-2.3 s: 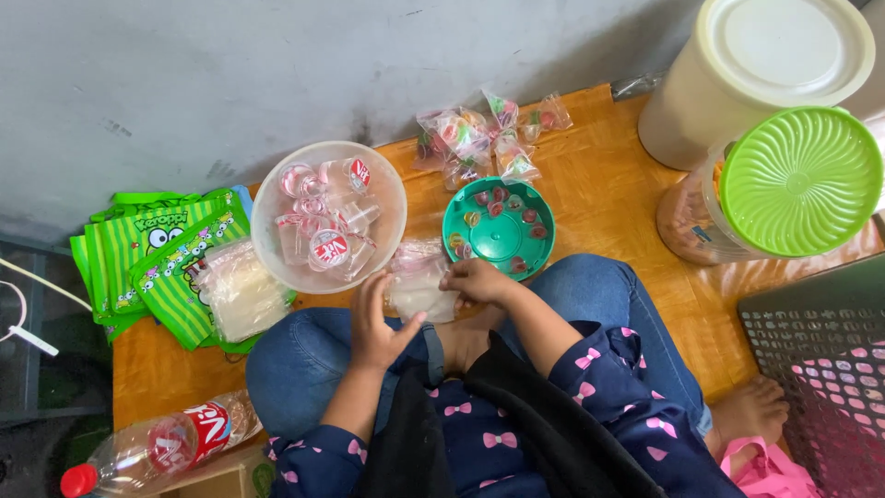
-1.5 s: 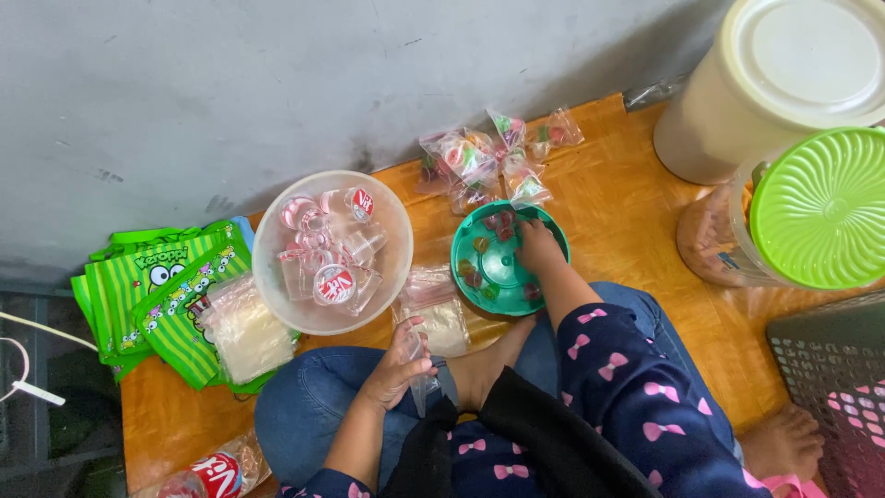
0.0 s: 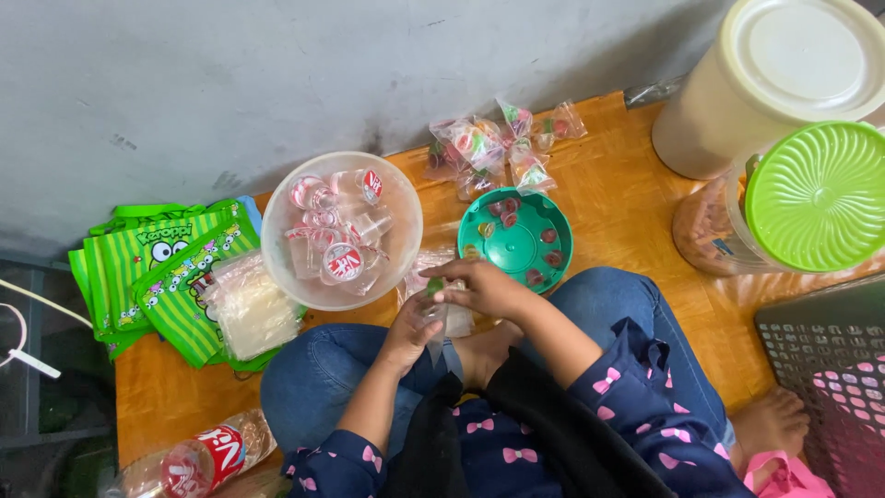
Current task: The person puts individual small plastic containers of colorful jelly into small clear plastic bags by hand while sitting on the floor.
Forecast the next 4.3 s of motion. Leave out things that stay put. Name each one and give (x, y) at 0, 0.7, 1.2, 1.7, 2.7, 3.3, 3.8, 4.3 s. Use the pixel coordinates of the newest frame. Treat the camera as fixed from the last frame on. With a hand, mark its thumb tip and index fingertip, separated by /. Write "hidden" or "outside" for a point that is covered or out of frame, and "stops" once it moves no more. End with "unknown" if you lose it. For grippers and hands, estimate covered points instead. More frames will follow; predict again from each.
green jelly cup: (434, 288) (444, 333) (438, 345) (438, 348) hidden (439, 345) stops
left hand: (447, 325)/(434, 289) (446, 329)/(436, 292) (451, 333)/(435, 295) (449, 331)/(438, 295) (471, 344)/(455, 312) (441, 314)/(439, 310) stops
right hand: (438, 298)/(424, 275) (470, 268)/(474, 261) (452, 253)/(443, 241) (467, 271)/(463, 263) (453, 334)/(464, 327) (469, 313)/(469, 308) (458, 321)/(459, 312) (451, 318)/(457, 311)

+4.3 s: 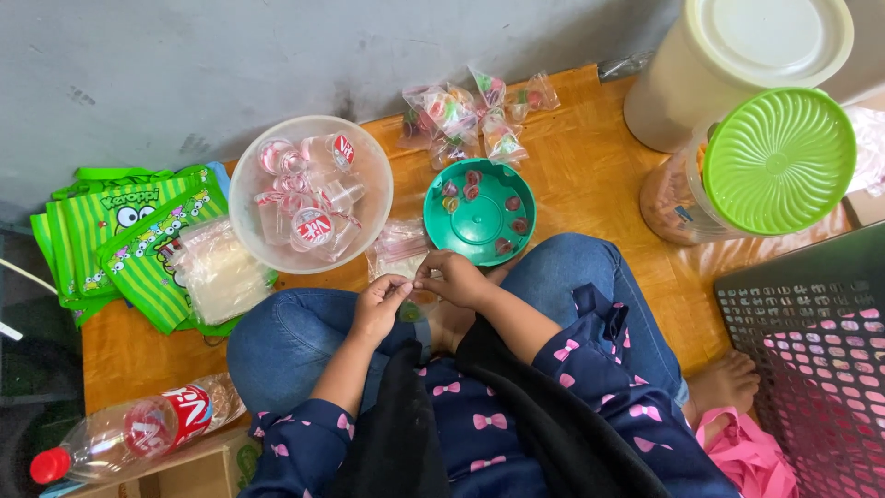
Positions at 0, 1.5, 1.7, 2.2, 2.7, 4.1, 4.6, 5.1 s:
small clear plastic bag: (412, 303) (469, 101) stops
small clear plastic bag: hidden hidden hidden (393, 251) (404, 312) (389, 330) (398, 281) (383, 273)
red jelly cup: (503, 245) (503, 245) (503, 245) (503, 245) (503, 245) (503, 245) (484, 220) hidden
left hand: (410, 286)/(410, 284) (301, 310)/(281, 294) (300, 310)/(280, 295) (304, 306)/(280, 287) (411, 294)/(407, 301) (361, 305)/(326, 277) (418, 296)/(399, 266) (407, 284)/(386, 251)
right hand: (417, 287)/(423, 281) (414, 262)/(411, 264) (415, 256)/(410, 260) (408, 254)/(408, 252) (415, 296)/(412, 278) (423, 300)/(423, 308) (471, 223)/(468, 216) (451, 241)/(450, 241)

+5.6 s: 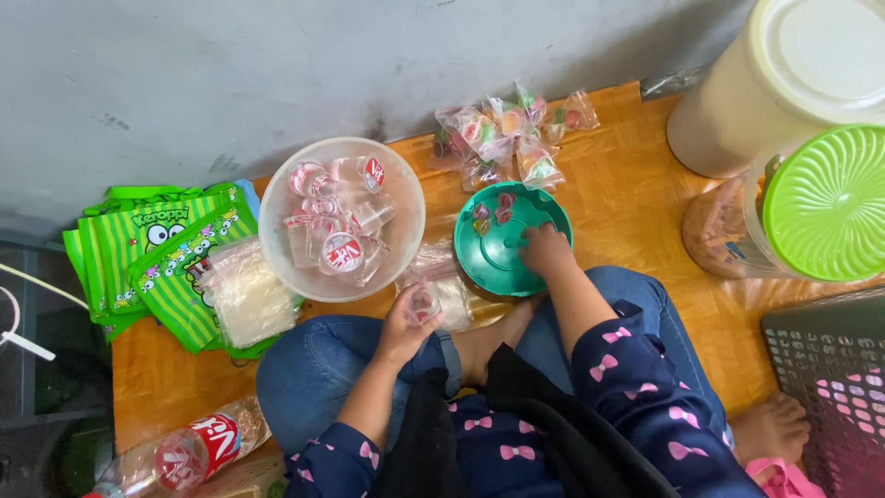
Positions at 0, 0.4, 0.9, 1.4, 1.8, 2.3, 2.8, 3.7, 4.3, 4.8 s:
small clear plastic bag: (422, 304) (423, 307) (423, 317) (420, 314) (424, 320) (426, 322) (428, 324) (410, 325) (416, 322) (479, 350)
teal plastic bowl: (513, 238) (513, 238) (513, 238) (513, 238) (513, 238) (513, 238) (510, 236) outside outside outside
red jelly cup: (532, 249) (502, 258) hidden hidden hidden hidden hidden hidden hidden hidden
left hand: (447, 317)/(428, 284) (445, 319)/(430, 285) (439, 332)/(427, 292) (434, 313)/(425, 283) (438, 319)/(429, 288) (437, 320)/(429, 288) (435, 321)/(430, 285) (412, 324)/(418, 303) (417, 318)/(424, 305) (483, 342)/(482, 318)
right hand: (523, 250)/(525, 238) (501, 269)/(503, 266) (503, 217)/(497, 206) (471, 261)/(468, 254) (478, 214)/(478, 199) (476, 249)/(476, 234) (550, 226)/(584, 194) outside outside (688, 437)/(688, 402)

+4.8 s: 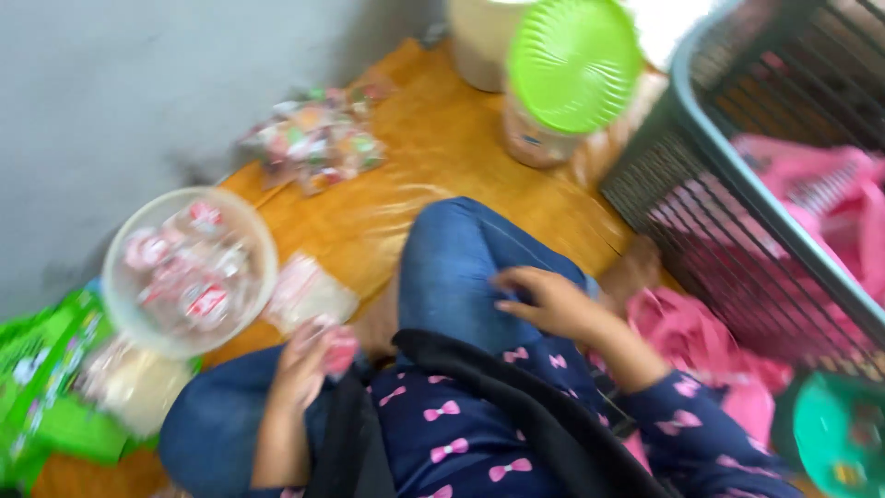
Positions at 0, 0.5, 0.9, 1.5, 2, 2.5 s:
small clear plastic bag: (329, 346) (354, 341) (312, 348) (305, 342) (309, 340) (311, 338)
left hand: (325, 338)/(320, 317) (335, 325)/(341, 313) (288, 342)/(294, 337) (290, 342)/(292, 341) (300, 335)/(302, 335) (304, 335)/(305, 335)
right hand: (504, 310)/(497, 283) (364, 317)/(359, 310) (332, 323)/(335, 316) (319, 326)/(318, 318) (308, 330)/(308, 327) (308, 331)/(306, 326)

